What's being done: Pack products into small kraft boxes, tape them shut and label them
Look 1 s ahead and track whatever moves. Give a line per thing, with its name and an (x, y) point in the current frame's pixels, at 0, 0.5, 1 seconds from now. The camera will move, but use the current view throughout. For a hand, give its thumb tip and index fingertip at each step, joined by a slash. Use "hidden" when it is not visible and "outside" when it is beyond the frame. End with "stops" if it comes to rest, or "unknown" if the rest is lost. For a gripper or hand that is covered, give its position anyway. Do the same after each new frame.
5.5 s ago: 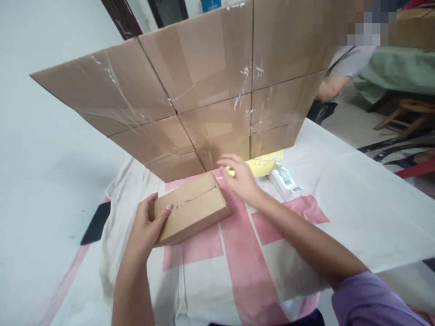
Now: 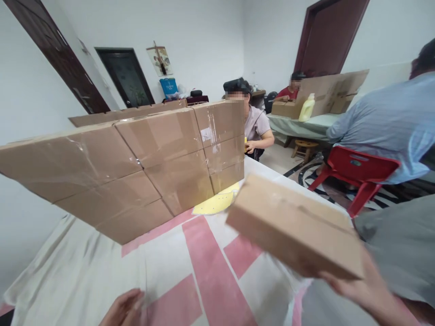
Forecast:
small kraft box: (296, 226) (261, 163) (219, 166)
right hand: (311, 264)/(324, 220) (258, 171)/(277, 162) (185, 203)/(184, 195)

